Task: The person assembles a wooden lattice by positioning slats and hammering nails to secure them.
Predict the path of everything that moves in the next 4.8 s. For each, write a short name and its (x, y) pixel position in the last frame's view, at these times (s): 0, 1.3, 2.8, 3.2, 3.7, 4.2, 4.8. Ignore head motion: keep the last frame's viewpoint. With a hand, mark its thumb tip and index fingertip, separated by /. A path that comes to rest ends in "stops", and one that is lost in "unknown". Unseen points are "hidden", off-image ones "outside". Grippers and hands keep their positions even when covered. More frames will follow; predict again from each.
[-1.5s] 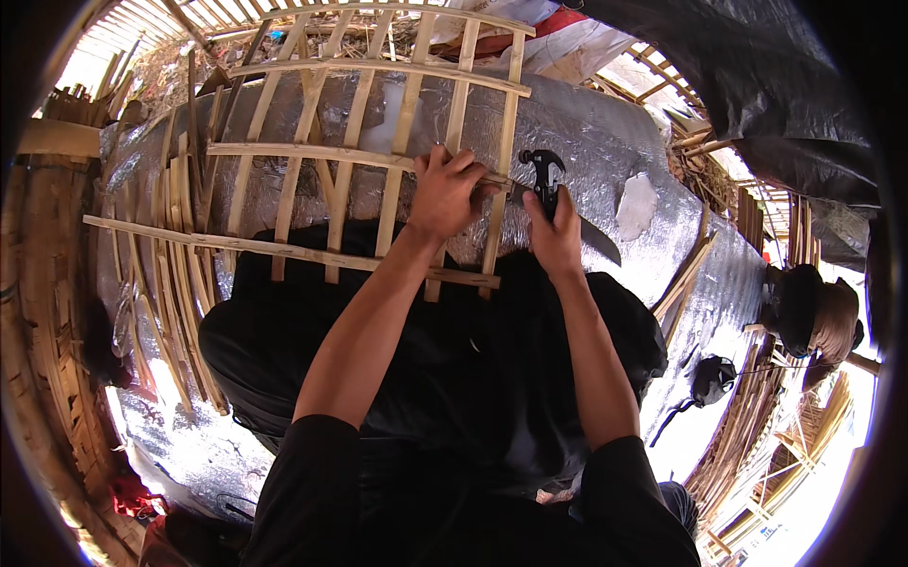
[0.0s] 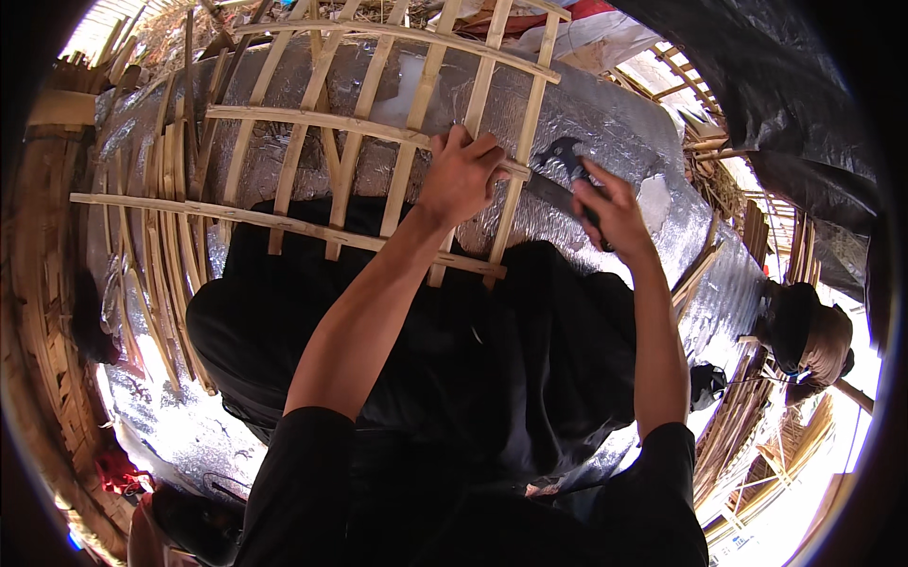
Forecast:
black claw hammer: (579, 176) (581, 193) (537, 204) (580, 200) (572, 222) (570, 225) (540, 205)
right hand: (585, 179)/(583, 159) (560, 209)/(568, 179) (538, 215)/(558, 187) (562, 212)/(579, 194) (573, 219)/(582, 199) (559, 223)/(571, 206) (547, 229)/(566, 212)

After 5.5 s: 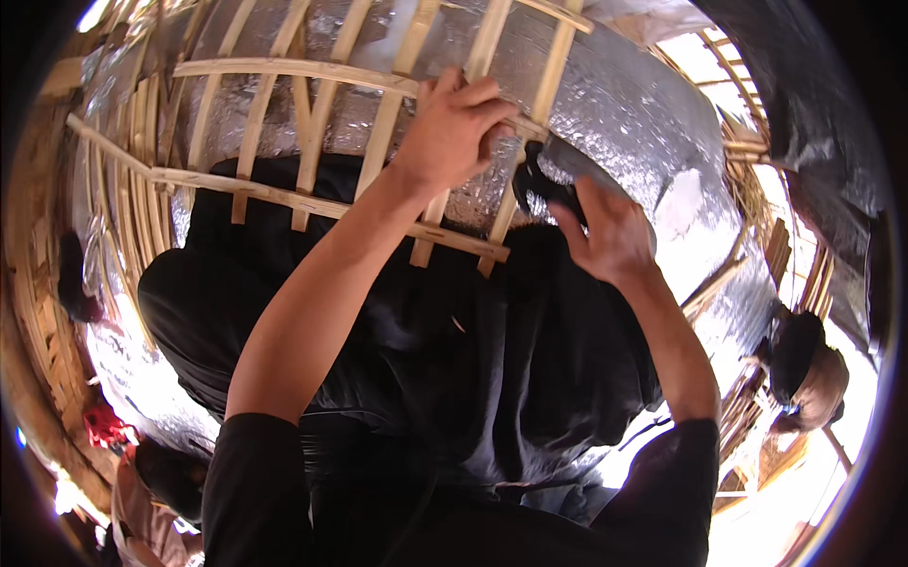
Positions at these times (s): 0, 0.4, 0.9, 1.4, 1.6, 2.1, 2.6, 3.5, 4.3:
black claw hammer: (550, 189) (550, 181) (556, 187) (533, 225) (539, 203) (519, 253) (542, 182) (598, 186) (563, 169)
bamboo slat lattice: (363, 77) (363, 74) (359, 81) (363, 79) (363, 81) (358, 81) (362, 80) (373, 83) (399, 73)
left hand: (488, 123)/(512, 109) (492, 115)/(515, 104) (480, 127)/(513, 116) (476, 124)/(513, 112) (473, 124)/(511, 110) (489, 121)/(509, 110) (478, 122)/(509, 111) (533, 143)/(508, 110) (177, 72)/(171, 81)
right hand: (551, 216)/(579, 195) (553, 205)/(580, 192) (555, 215)/(584, 203) (542, 243)/(568, 219) (542, 227)/(570, 208) (541, 224)/(565, 201) (545, 221)/(572, 206) (587, 196)/(599, 203) (516, 195)/(546, 193)

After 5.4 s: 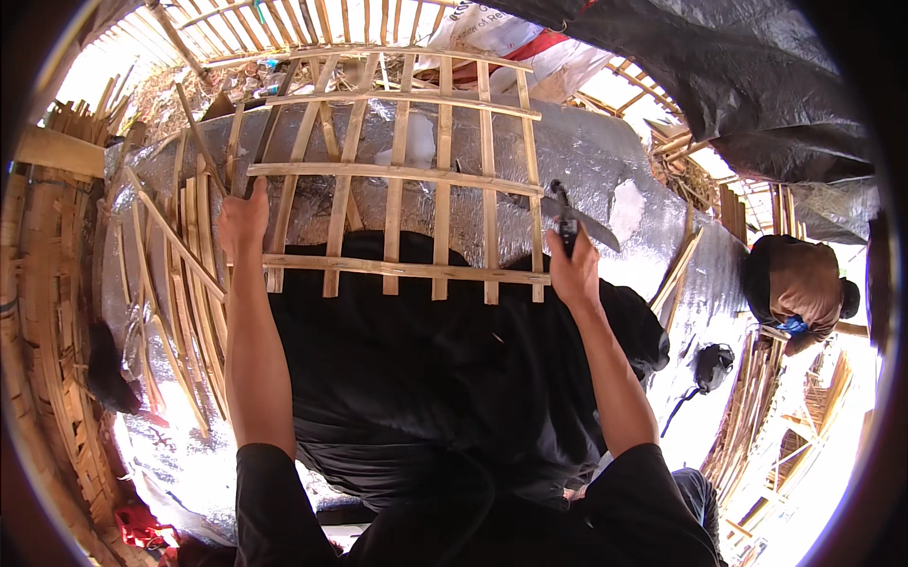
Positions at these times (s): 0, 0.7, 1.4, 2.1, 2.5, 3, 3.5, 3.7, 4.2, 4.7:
black claw hammer: (566, 220) (523, 196) (548, 181) (520, 185) (546, 178) (527, 188) (560, 210) (591, 217) (589, 224) (541, 214)
bamboo slat lattice: (399, 167) (396, 166) (397, 165) (401, 168) (404, 163) (410, 164) (418, 166) (440, 161) (447, 173) (447, 171)
left hand: (263, 178)/(243, 206) (262, 184)/(248, 201) (261, 186)/(249, 201) (262, 180)/(254, 191) (265, 177)/(257, 188) (268, 175)/(262, 191) (271, 178)/(261, 190) (283, 167)/(269, 179) (302, 172)/(285, 185) (304, 171)/(291, 188)
right hand: (548, 232)/(562, 227) (522, 198)/(514, 212) (513, 197)/(527, 202) (518, 195)/(532, 199) (537, 192)/(552, 200) (524, 200)/(542, 201) (543, 221)/(562, 224) (566, 225)/(583, 225) (574, 232)/(591, 239) (538, 235)/(555, 219)

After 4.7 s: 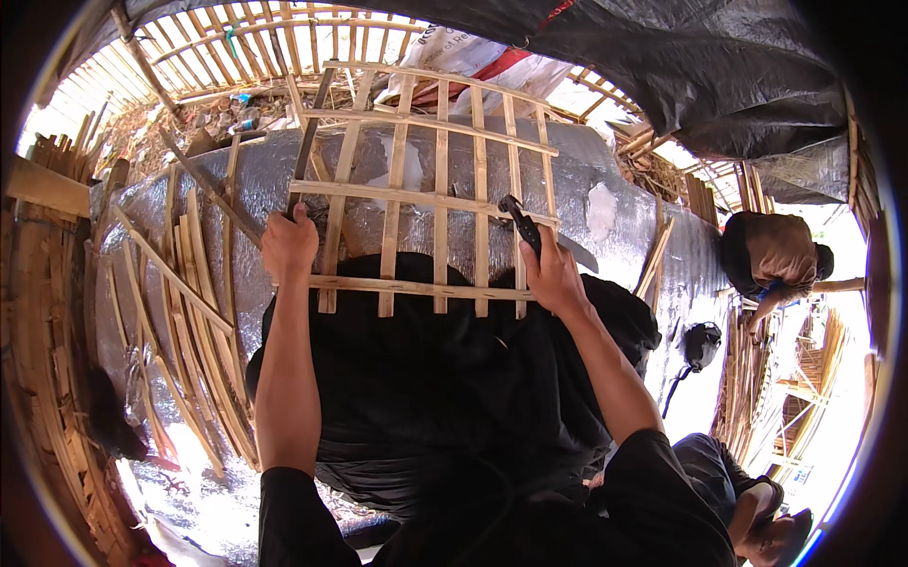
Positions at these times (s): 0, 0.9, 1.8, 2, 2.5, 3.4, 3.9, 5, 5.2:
black claw hammer: (524, 224) (528, 204) (535, 205) (529, 205) (511, 221) (570, 234) (614, 228) (619, 262) (616, 255)
bamboo slat lattice: (431, 194) (421, 196) (429, 197) (426, 195) (431, 195) (443, 198) (477, 184) (469, 200) (463, 198)
left hand: (297, 205)/(284, 223) (297, 206)/(287, 222) (300, 207)/(288, 220) (299, 205)/(289, 219) (303, 204)/(293, 217) (305, 200)/(292, 214) (324, 191)/(314, 200) (331, 198)/(320, 211) (327, 197)/(316, 211)
right hand: (524, 243)/(536, 227) (524, 231)/(539, 221) (522, 224)/(534, 227) (521, 220)/(532, 229) (513, 235)/(528, 238) (559, 240)/(565, 255) (602, 235)/(599, 245) (608, 256)/(605, 261) (606, 252)/(602, 259)

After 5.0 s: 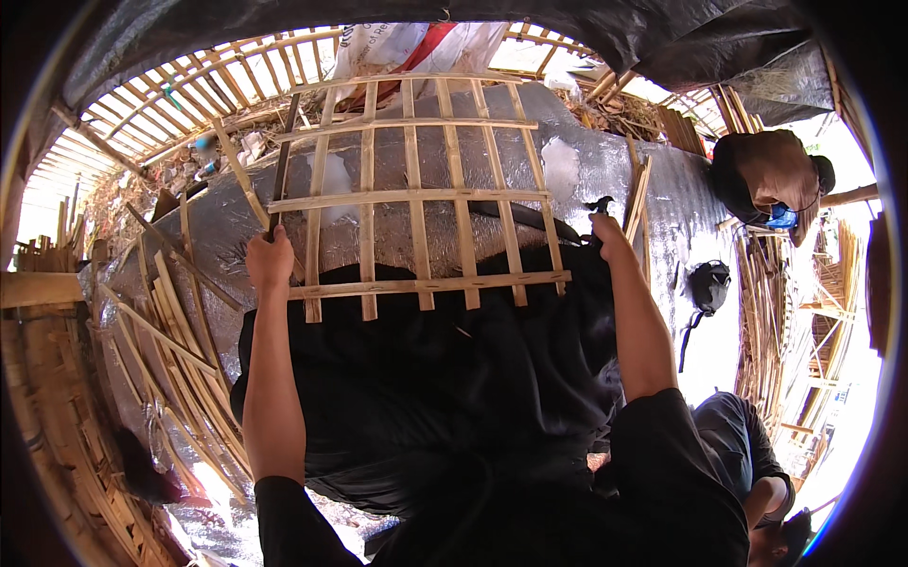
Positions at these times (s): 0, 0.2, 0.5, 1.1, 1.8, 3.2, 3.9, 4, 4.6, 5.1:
black claw hammer: (600, 215) (595, 209) (575, 193) (559, 219) (464, 190) (436, 181) (451, 147) (451, 185) stops
bamboo slat lattice: (414, 190) (409, 190) (407, 180) (398, 181) (390, 183) (384, 188) (383, 188) (399, 182) (396, 187) (404, 184)
right hand: (586, 212)/(586, 218) (583, 208)/(580, 216) (564, 197)/(564, 213) (545, 232)/(545, 243) (464, 213)/(481, 207) (438, 205)/(457, 192) (437, 184)/(459, 185) (447, 194)/(469, 194) (444, 200)/(465, 201) (445, 201)/(468, 205)

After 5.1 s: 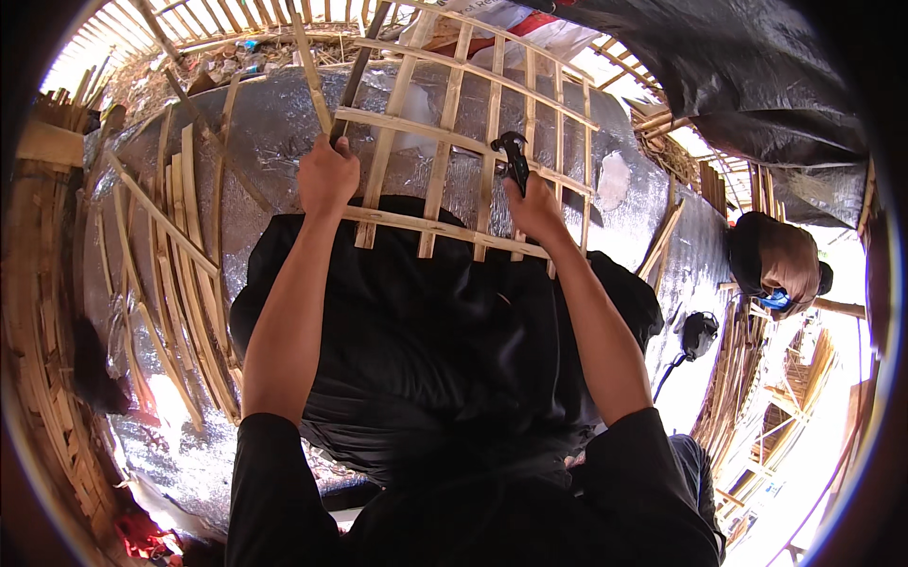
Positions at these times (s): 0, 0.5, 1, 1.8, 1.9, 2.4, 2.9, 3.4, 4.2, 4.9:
black claw hammer: (515, 160) (525, 175) (592, 193) (629, 222) (622, 217) (548, 189) (490, 161) (505, 168) (527, 151) (510, 139)
bamboo slat lattice: (475, 142) (483, 146) (477, 145) (497, 157) (494, 152) (496, 154) (499, 153) (493, 157) (508, 151) (501, 150)
left hand: (339, 142)/(328, 150) (335, 145)/(323, 152) (335, 144)/(322, 149) (358, 166)/(345, 170) (356, 165)/(343, 170) (374, 176)/(364, 180) (371, 186)/(362, 193) (368, 188)/(356, 190) (390, 177)/(376, 175) (390, 174)/(379, 178)
right hand: (512, 172)/(528, 184) (511, 182)/(526, 189) (571, 207)/(584, 210) (616, 228)/(613, 240) (610, 222)/(607, 236) (544, 207)/(557, 206) (490, 185)/(509, 165) (490, 194)/(507, 198) (506, 182)/(519, 192) (508, 167)/(526, 168)

